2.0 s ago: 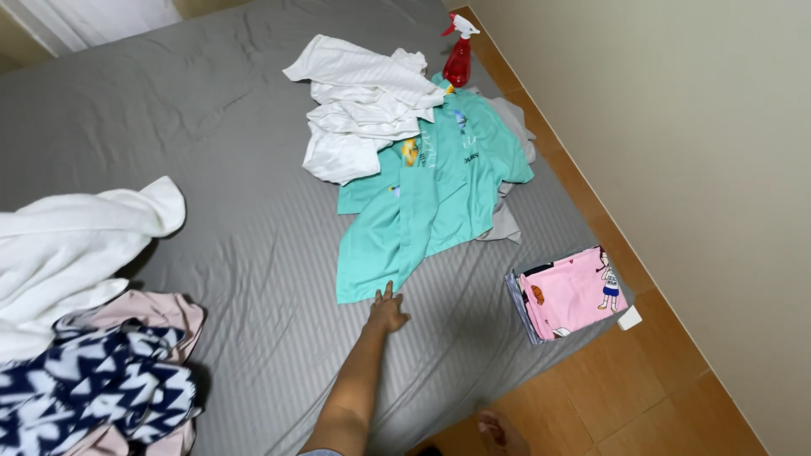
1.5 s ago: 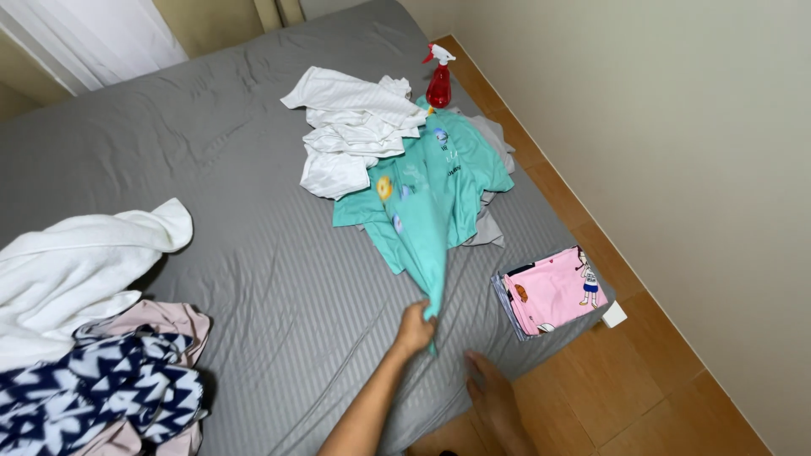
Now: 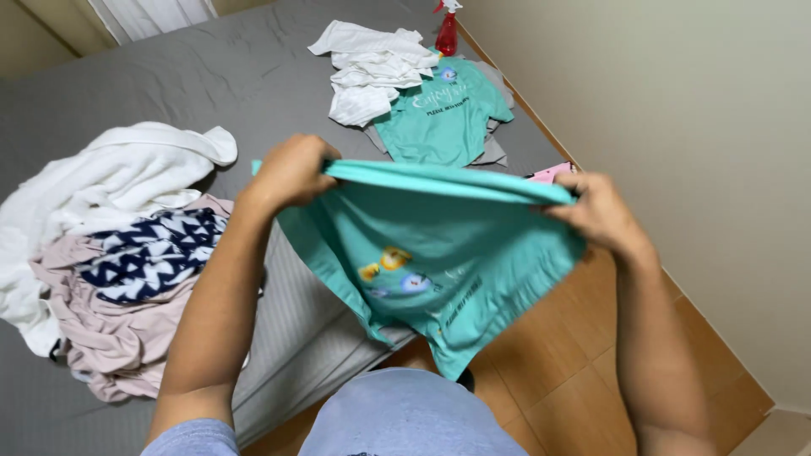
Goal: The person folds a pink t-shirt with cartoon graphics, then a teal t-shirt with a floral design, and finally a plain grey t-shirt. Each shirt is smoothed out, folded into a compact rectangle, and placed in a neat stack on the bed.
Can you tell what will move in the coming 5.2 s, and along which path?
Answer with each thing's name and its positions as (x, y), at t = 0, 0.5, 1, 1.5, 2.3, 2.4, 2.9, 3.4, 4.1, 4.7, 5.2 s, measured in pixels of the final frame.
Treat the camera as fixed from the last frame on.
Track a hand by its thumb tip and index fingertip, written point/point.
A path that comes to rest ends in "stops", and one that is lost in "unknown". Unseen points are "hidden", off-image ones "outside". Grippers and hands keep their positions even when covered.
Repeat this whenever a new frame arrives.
teal floral pillowcase: (437, 253) (412, 131) (398, 228) (382, 247) (385, 236) (386, 234) (379, 238) (357, 77) (360, 198) (372, 257) (366, 238)
left hand: (334, 182)/(340, 173) (221, 37)/(200, 33) (282, 283)/(276, 277) (294, 367)/(293, 362) (343, 176)/(338, 168) (345, 177)/(341, 161) (320, 174)/(322, 172) outside (256, 261)/(253, 257) (283, 323)/(282, 325) (267, 260)/(270, 263)
right hand: (544, 212)/(547, 204) (673, 95)/(682, 101) (540, 305)/(541, 303) (464, 396)/(466, 380) (437, 186)/(437, 171) (427, 179)/(425, 158) (439, 210)/(444, 207) outside (490, 251)/(484, 242) (464, 336)/(460, 331) (473, 295)/(469, 294)

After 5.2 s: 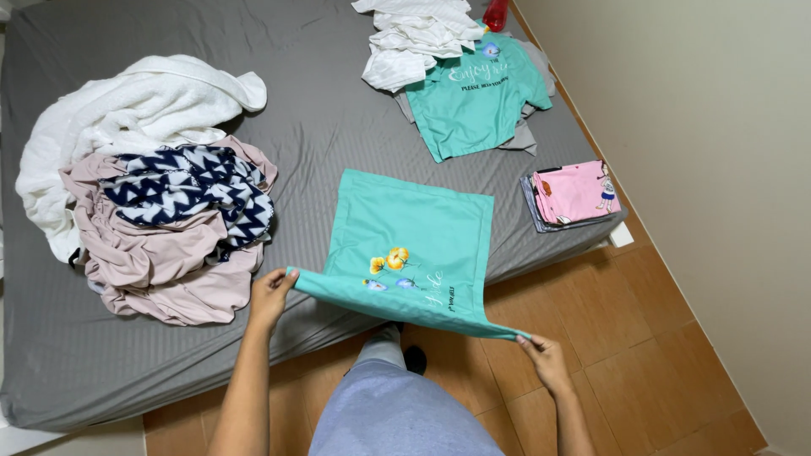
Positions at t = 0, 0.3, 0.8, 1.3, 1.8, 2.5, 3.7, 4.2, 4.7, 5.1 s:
teal floral pillowcase: (408, 260) (416, 231) (420, 219) (422, 216) (428, 213) (441, 118) (436, 225) (437, 214) (429, 211) (432, 121)
left hand: (295, 273)/(297, 275) (322, 204)/(321, 204) (347, 167)/(346, 169) (355, 164)/(353, 166) (361, 159)/(357, 159) (339, 102)/(334, 99) (365, 170)/(361, 174) (364, 157)/(360, 162) (365, 171)/(362, 178) (335, 107)/(331, 105)
right hand: (520, 341)/(515, 338) (528, 268)/(526, 264) (505, 202)/(506, 202) (501, 197)/(505, 197) (503, 194)/(508, 195) (554, 132)/(558, 128) (519, 203)/(525, 207) (517, 198)/(520, 200) (504, 188)/(508, 189) (537, 126)/(542, 123)

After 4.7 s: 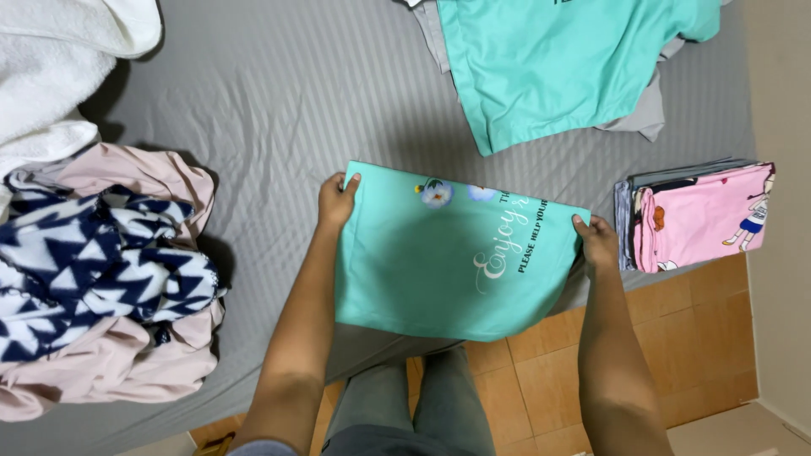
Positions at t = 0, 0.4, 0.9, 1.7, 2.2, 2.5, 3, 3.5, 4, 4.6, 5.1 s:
teal floral pillowcase: (454, 253) (488, 226) (440, 234) (420, 244) (405, 238) (410, 245) (422, 242) (434, 251) (419, 248) (424, 255) (437, 254)
left hand: (357, 175)/(353, 182) (285, 190)/(277, 179) (301, 311)/(308, 304) (330, 312)/(321, 308) (314, 317)/(313, 327) (314, 315)/(312, 322) (387, 222)/(365, 191) (414, 212)/(385, 180) (382, 213)/(350, 185) (343, 308)/(321, 285) (369, 307)/(338, 285)
right hand: (574, 217)/(579, 219) (693, 245)/(706, 239) (580, 319)/(579, 309) (328, 186)/(327, 166) (317, 169)/(324, 167) (317, 171)/(321, 164) (468, 195)/(477, 176) (525, 193)/(549, 179) (540, 193)/(565, 166) (368, 314)/(368, 288) (526, 298)/(553, 288)

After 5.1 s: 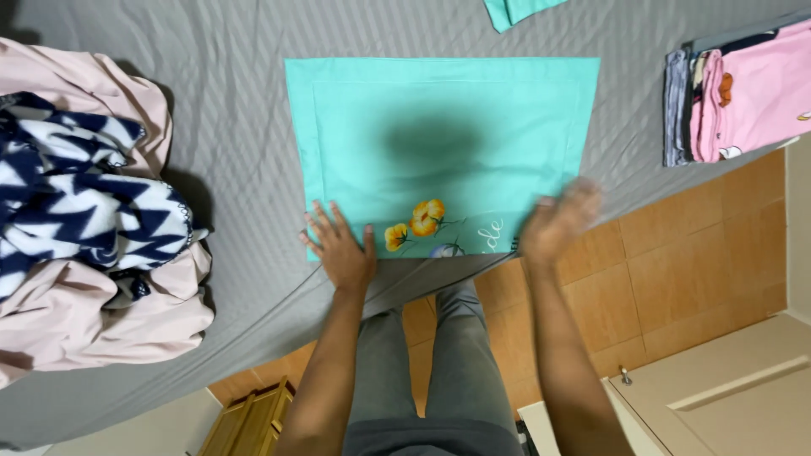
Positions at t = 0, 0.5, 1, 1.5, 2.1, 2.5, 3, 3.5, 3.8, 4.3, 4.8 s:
teal floral pillowcase: (441, 155) (444, 142) (437, 145) (425, 148) (407, 155) (433, 148) (349, 163) (336, 156) (334, 152) (334, 136) (355, 125)
left hand: (368, 225)/(330, 203) (321, 173)/(282, 147) (322, 221)/(316, 229) (422, 248)/(428, 253) (518, 224)/(516, 226) (522, 245)/(502, 242) (392, 269)/(400, 279) (302, 251)/(318, 254) (288, 247)/(305, 251) (297, 213)/(274, 215) (362, 216)/(314, 210)
right hand: (546, 195)/(578, 180) (570, 133)/(600, 104) (536, 222)/(537, 224) (565, 151)/(583, 136) (542, 54)/(558, 63) (590, 43)/(595, 10) (387, 37)/(380, 33) (277, 60)/(280, 53) (281, 57)/(282, 50) (291, 194)/(278, 157) (362, 207)/(339, 177)

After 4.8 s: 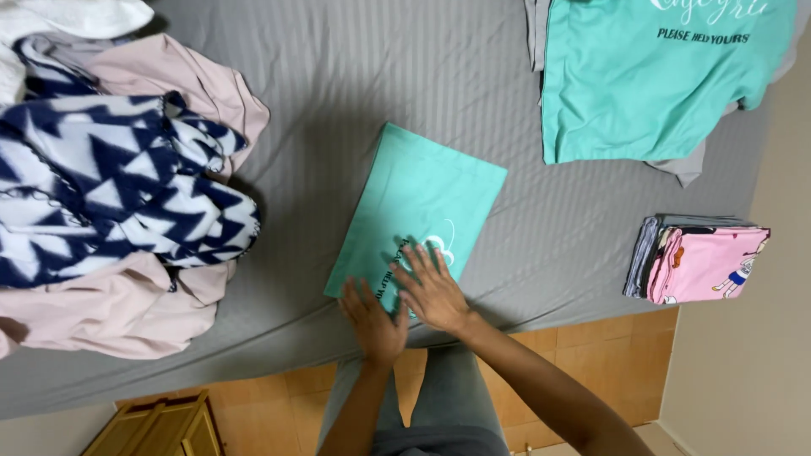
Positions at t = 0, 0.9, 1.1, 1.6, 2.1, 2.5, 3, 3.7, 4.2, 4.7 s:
teal floral pillowcase: (418, 222) (413, 223) (412, 242) (433, 228) (421, 255) (426, 252) (433, 220) (435, 218) (432, 224) (468, 280)
left hand: (395, 296)/(356, 280) (406, 292)/(342, 269) (406, 293)/(338, 269) (363, 286)/(345, 279) (355, 317)/(340, 309) (347, 328)/(361, 310) (378, 193)/(379, 204) (420, 191)/(397, 162) (420, 200)/(400, 162) (437, 245)/(424, 245)
right hand: (402, 292)/(393, 262) (368, 279)/(345, 260) (370, 181)/(351, 146) (453, 289)/(469, 283) (448, 339)/(466, 323) (457, 355)/(460, 329) (495, 222)/(490, 224) (459, 209)/(478, 190) (505, 206)/(530, 189) (552, 273)/(537, 272)

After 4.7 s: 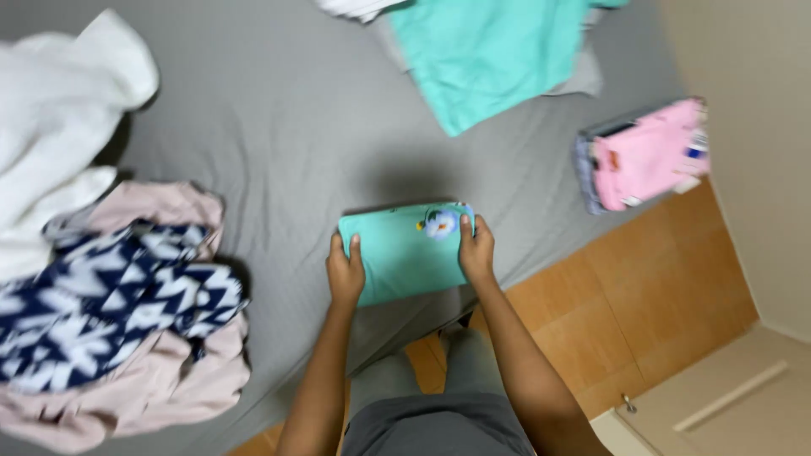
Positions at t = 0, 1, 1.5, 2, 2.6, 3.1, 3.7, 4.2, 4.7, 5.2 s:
teal floral pillowcase: (408, 253) (802, 96) (747, 98) (751, 260) stops
teal floral pillowcase: (494, 53) (494, 53) (494, 53) (494, 53) (528, 66) (545, 244) (691, 386) (700, 394) (560, 337) (731, 273)
left hand: (355, 236)/(351, 241) (645, 150)/(611, 122) (660, 186)/(638, 117) (665, 181)/(624, 132) (551, 252)/(506, 205) (515, 265)/(532, 252) outside outside (519, 435)/(478, 428) unknown
right hand: (462, 215)/(457, 220) (716, 117)/(734, 98) (683, 118)/(707, 85) (630, 90)/(632, 81) (557, 177)/(550, 168) (647, 287)/(639, 275) outside/(718, 409) outside/(784, 453) outside outside

